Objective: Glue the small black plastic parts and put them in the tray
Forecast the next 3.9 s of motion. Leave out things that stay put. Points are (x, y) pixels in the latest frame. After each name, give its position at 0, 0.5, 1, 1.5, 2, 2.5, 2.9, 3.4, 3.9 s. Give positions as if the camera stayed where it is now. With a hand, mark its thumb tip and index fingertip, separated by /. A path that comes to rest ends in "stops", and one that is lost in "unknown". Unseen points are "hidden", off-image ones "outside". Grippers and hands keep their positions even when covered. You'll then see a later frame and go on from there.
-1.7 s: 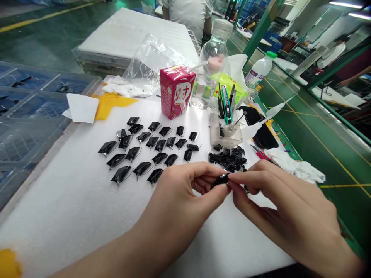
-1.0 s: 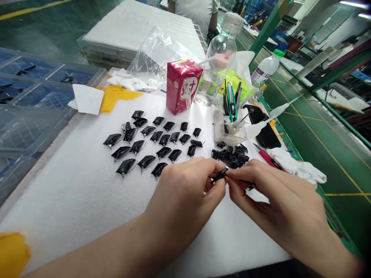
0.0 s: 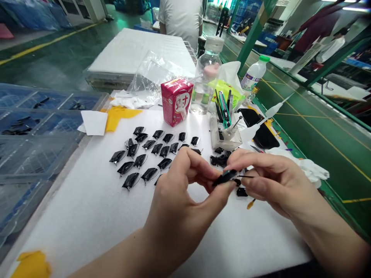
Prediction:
glossy black plastic part: (225, 178) (235, 179) (231, 181) (232, 178) (226, 176) (232, 184) (234, 189) (220, 171) (233, 183)
thin black rod with orange tip: (248, 177) (266, 182) (262, 185) (265, 182) (258, 177) (252, 187) (248, 195) (243, 203) (243, 203)
thin metal pick with black end: (235, 125) (235, 125) (235, 125) (235, 125) hidden hidden hidden hidden (274, 111)
left hand: (227, 182)/(212, 181) (226, 193)/(233, 178) (218, 185)/(228, 185) (221, 185)/(233, 181) (224, 184)/(233, 180) (223, 186)/(238, 187) (223, 190)/(233, 188) (224, 177)/(223, 174) (226, 188)/(230, 187)
right hand: (239, 182)/(228, 176) (237, 185)/(238, 185) (233, 188)/(232, 187) (233, 183)/(233, 184) (229, 177)/(229, 184) (251, 157)/(243, 160) (258, 175)/(257, 182) (246, 140)/(244, 142) (300, 98)/(307, 111)

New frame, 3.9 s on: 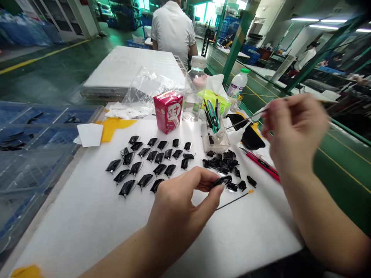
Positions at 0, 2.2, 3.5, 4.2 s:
glossy black plastic part: (221, 181) (215, 178) (216, 179) (211, 171)
thin metal pick with black end: (250, 117) hidden (223, 130) (223, 130)
left hand: (215, 187)/(218, 186) (214, 184)/(214, 183) (216, 183)/(216, 180) (211, 178)/(212, 173)

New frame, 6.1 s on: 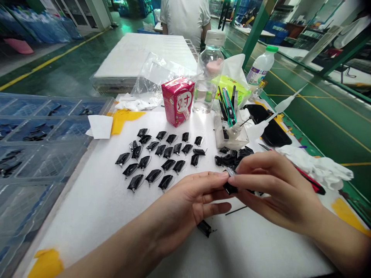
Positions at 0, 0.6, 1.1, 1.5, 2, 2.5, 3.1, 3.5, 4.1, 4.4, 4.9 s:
glossy black plastic part: (230, 184) (246, 179) (259, 172) (239, 174) (216, 174) (185, 177) stops
glossy black plastic part: (205, 228) (205, 228) (205, 228) (205, 228) (205, 228) (205, 228) (238, 174) (231, 173) (222, 173) (231, 180) (238, 194)
white squeeze glue bottle: (257, 130) (257, 130) (257, 130) (257, 130) (257, 130) (257, 130) (257, 130) (257, 130) (257, 130) (278, 116) hidden
left hand: (229, 174)/(234, 181) (236, 169)/(245, 186) (247, 184)/(249, 192) (233, 182)/(257, 186) (152, 118)/(138, 150) (151, 106)/(144, 152) (233, 170)/(230, 164) (234, 181)/(231, 177) (236, 180)/(227, 164) (242, 186)/(236, 172) (242, 200)/(243, 190)
right hand: (237, 185)/(228, 186) (253, 179)/(246, 180) (259, 185)/(271, 186) (243, 187)/(248, 183) (223, 184)/(217, 181) (214, 189)/(203, 189) (242, 185)/(240, 189) (237, 180)/(235, 185) (274, 120)/(297, 100) (264, 121)/(270, 118) unknown

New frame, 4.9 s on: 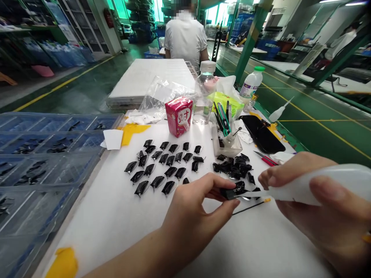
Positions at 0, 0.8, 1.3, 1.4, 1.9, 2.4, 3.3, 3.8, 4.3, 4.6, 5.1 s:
glossy black plastic part: (230, 194) (232, 196) (233, 197) (233, 197) (233, 198) (233, 198) (231, 196) (221, 186) (209, 166) (203, 158) (203, 157)
white squeeze glue bottle: (322, 185) (312, 185) (309, 185) (309, 185) (308, 184) (306, 185) (308, 182) (342, 132) (249, 136) (247, 140) (247, 140)
left hand: (235, 201)/(235, 191) (234, 203)/(235, 193) (236, 204)/(237, 195) (237, 204)/(238, 195) (236, 205)/(237, 196) (235, 205)/(237, 195) (234, 203)/(235, 193) (225, 191)/(226, 183) (220, 174)/(213, 167) (214, 167)/(206, 160) (211, 164)/(204, 157)
right hand: (315, 183)/(279, 191) (293, 181)/(267, 191) (302, 181)/(270, 190) (302, 181)/(270, 190) (295, 180)/(266, 187) (302, 177)/(270, 190) (299, 172)/(273, 187) (311, 123)/(296, 115) (242, 141)/(246, 133) (258, 134)/(263, 138) (224, 191)/(217, 183)

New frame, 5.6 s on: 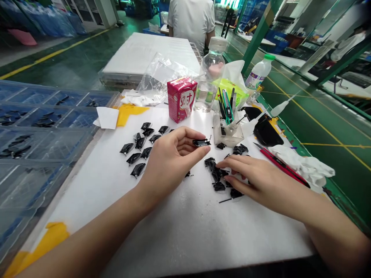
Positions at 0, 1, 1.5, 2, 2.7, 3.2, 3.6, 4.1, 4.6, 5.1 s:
glossy black plastic part: (201, 143) (201, 144) (203, 146) (203, 146) (209, 150) (204, 145) (205, 147) (205, 146) (204, 147) (202, 144)
thin metal pick with black end: (240, 120) (240, 120) (240, 120) (240, 120) (259, 113) (222, 155) (224, 157) (224, 157) (267, 115) (234, 118)
left hand: (212, 149)/(205, 141) (212, 150)/(205, 143) (214, 152)/(207, 144) (213, 150)/(206, 143) (218, 157)/(213, 150) (214, 151)/(208, 145) (214, 151)/(209, 145) (214, 152)/(210, 147) (213, 151)/(209, 145) (210, 148)/(206, 143)
right hand: (228, 175)/(219, 170) (213, 182)/(214, 182) (214, 171)/(212, 170) (218, 175)/(215, 169) (286, 100)/(298, 109) (225, 143)/(231, 151) (231, 141)/(241, 147) (230, 141)/(239, 148) (282, 107)/(293, 114) (213, 181)/(203, 174)

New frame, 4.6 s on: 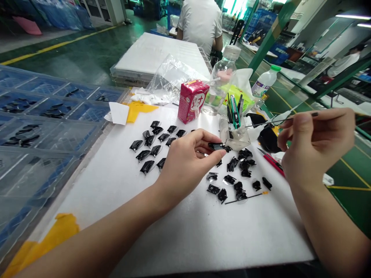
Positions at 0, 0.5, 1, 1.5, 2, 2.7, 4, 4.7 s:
glossy black plastic part: (217, 147) (215, 144) (213, 139) (228, 150) (234, 158) (239, 157) (241, 166) (244, 166)
thin metal pick with black end: (278, 120) (244, 121) stops
small black plastic insert: (212, 176) (212, 176) (212, 174) (250, 169) (247, 169) (243, 169) (246, 168) (248, 167)
left hand: (226, 152)/(222, 146) (224, 149)/(219, 143) (222, 145)/(219, 137) (231, 159)/(230, 148) (232, 166)/(236, 157) (232, 166)/(235, 169) (228, 166)/(237, 172) (235, 170)/(242, 170)
right hand: (294, 114)/(304, 122) (221, 181)/(212, 174) (215, 176)/(212, 176) (258, 171)/(256, 171) (256, 168)/(250, 170) (254, 167)/(244, 169) (256, 171)/(248, 169) (257, 171)/(249, 173)

